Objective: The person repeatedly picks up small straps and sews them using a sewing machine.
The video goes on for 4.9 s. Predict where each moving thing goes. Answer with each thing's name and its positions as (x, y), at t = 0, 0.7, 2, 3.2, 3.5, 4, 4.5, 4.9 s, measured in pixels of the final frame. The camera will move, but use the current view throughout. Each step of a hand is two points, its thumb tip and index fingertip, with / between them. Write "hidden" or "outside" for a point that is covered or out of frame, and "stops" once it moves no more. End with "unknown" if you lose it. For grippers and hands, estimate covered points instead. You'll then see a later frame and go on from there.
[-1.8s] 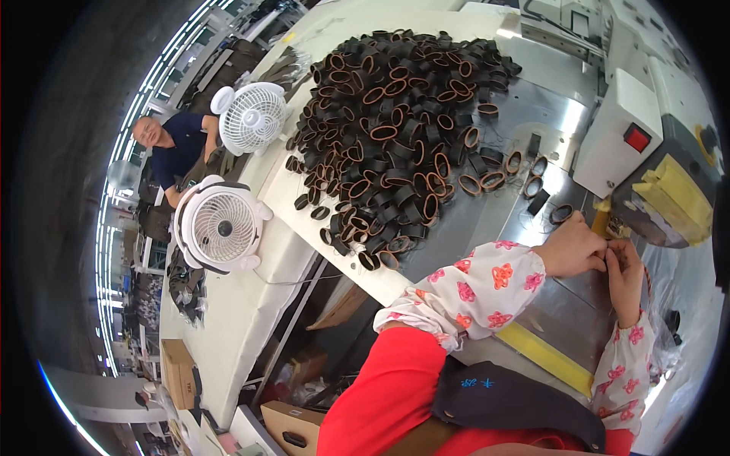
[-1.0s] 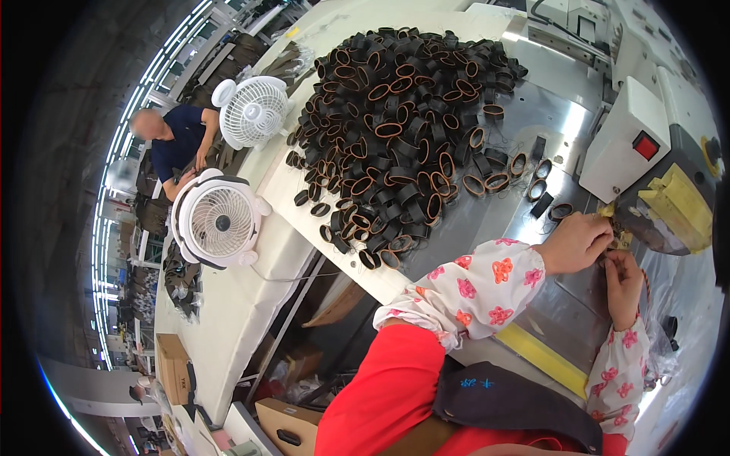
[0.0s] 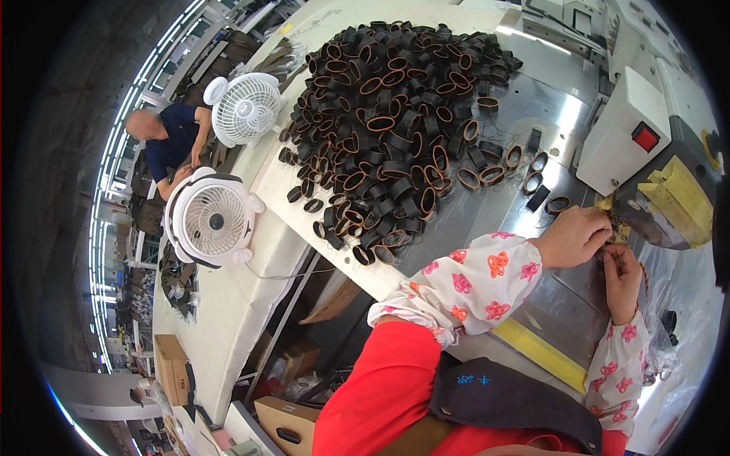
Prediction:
black strap loop: (606, 242) (591, 241) hidden (598, 232) (589, 221) hidden hidden hidden
black strap loop: hidden hidden hidden hidden hidden (547, 219) (579, 234) (603, 247)
left hand: (607, 235)/(602, 233) (588, 241)/(584, 241) (593, 230)/(570, 224) (589, 226)/(582, 214) (581, 224)/(570, 217) (538, 212)/(542, 191) (583, 217)/(585, 202) (577, 233)/(588, 221)
right hand: (607, 254)/(607, 251) (597, 263)/(596, 255) (609, 240)/(614, 242) (611, 242)/(613, 243) (596, 241)/(603, 240) (584, 266)/(590, 260) (671, 305)/(673, 305) (599, 259)/(610, 243)

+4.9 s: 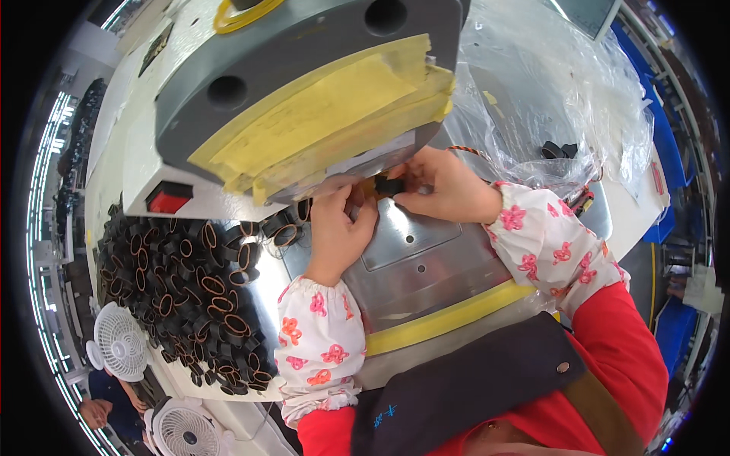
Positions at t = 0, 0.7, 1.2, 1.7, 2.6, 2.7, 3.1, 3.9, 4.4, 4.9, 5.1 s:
black strap loop: (390, 186) (385, 183) hidden hidden hidden hidden (378, 174) (387, 236) (380, 188) hidden hidden
left hand: (363, 197)/(362, 175) (383, 196)/(373, 183) (368, 182)/(356, 173) (368, 180)/(353, 176) (373, 176)/(356, 169) (376, 174)/(359, 168) (375, 185)/(360, 183) (383, 187)/(384, 188) (377, 198)/(373, 180) (370, 183)/(353, 197) (370, 179)/(353, 197)
right hand: (398, 198)/(394, 174) (403, 189)/(398, 184) (396, 168)/(399, 166) (396, 169)/(400, 164) (392, 165)/(392, 161) (395, 164)/(393, 159) (399, 180)/(398, 174) (411, 239)/(398, 239) (401, 192)/(395, 186) (396, 170)/(401, 167) (395, 169)/(398, 164)

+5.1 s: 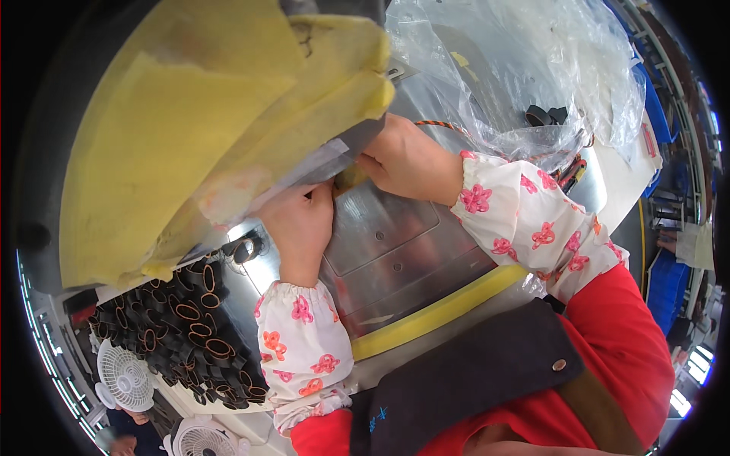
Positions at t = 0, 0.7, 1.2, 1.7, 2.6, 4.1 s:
black strap loop: hidden hidden hidden (342, 155) (336, 255) hidden
left hand: (329, 168)/(314, 190) (334, 166)/(315, 182) (328, 170)/(312, 165) (328, 163)/(314, 163) (332, 279)/(327, 279) (326, 180)/(312, 162)
right hand: (354, 155)/(357, 149) (355, 151)/(364, 146) (354, 153)/(359, 150) (358, 150)/(357, 146) (359, 260)/(359, 250) (491, 76)/(491, 71)

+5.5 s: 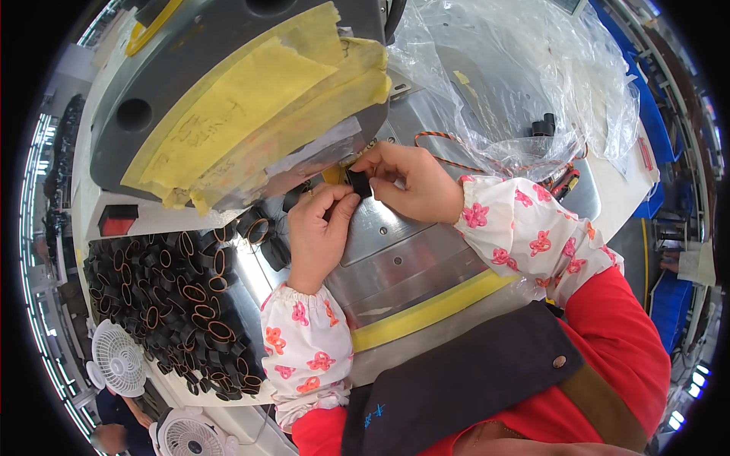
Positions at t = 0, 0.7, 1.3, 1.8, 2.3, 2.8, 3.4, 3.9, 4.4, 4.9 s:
black strap loop: (359, 182) (358, 185) (357, 183) (354, 168) hidden hidden hidden hidden (363, 188) (373, 189)
left hand: (360, 198)/(349, 191) (359, 203)/(346, 184) (358, 197)/(346, 176) (350, 179)/(340, 172) (347, 165)/(333, 159) (346, 167)/(332, 163) (355, 168)/(336, 162) (345, 166)/(328, 165) (364, 196)/(350, 191) (374, 204)/(357, 200)
right hand: (371, 187)/(361, 166) (375, 186)/(366, 165) (373, 187)/(372, 175) (371, 176)/(373, 168) (371, 155)/(374, 151) (374, 154)/(376, 152) (381, 154)/(385, 154) (370, 153)/(373, 152) (382, 191)/(384, 184) outside

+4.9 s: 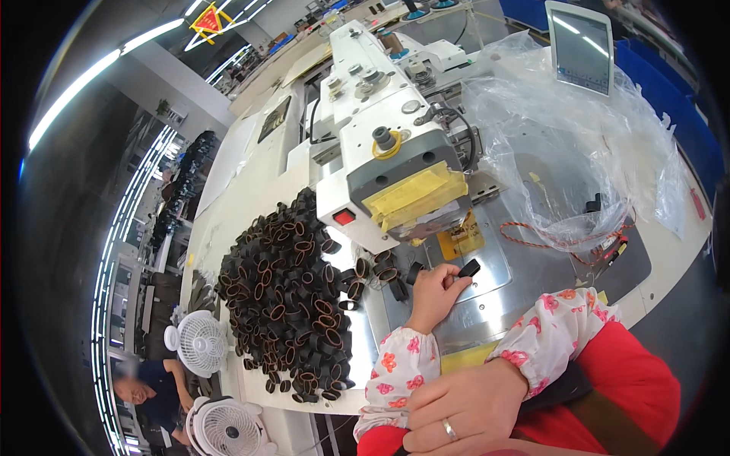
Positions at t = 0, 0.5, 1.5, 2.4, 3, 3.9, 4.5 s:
black strap loop: (469, 269) (465, 271) (468, 270) (470, 266) (469, 267) (442, 262) (452, 266)
left hand: (468, 280)/(456, 276) (463, 283)/(452, 277) (467, 284)/(458, 277) (470, 280)/(458, 276) (468, 279)/(459, 274) (448, 265)/(437, 260) (446, 271)/(451, 263)
right hand: outside (517, 427)/(496, 428) (466, 412)/(442, 414) (378, 376)/(325, 353) (403, 407)/(396, 395) (465, 264)/(478, 264) (485, 144)/(472, 113)

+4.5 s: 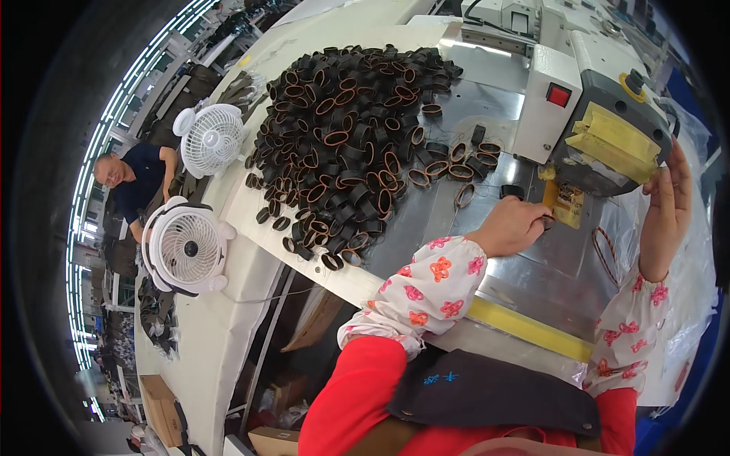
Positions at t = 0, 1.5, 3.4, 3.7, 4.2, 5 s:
black strap loop: (546, 221) (562, 222) (557, 207) hidden hidden hidden
left hand: (540, 221)/(546, 218) (560, 232)/(547, 224) (550, 212)/(551, 199) (548, 205)/(541, 193) stops
right hand: (666, 169)/(670, 139) (574, 231)/(572, 225) (565, 221)/(568, 212) (572, 214)/(574, 214) stops

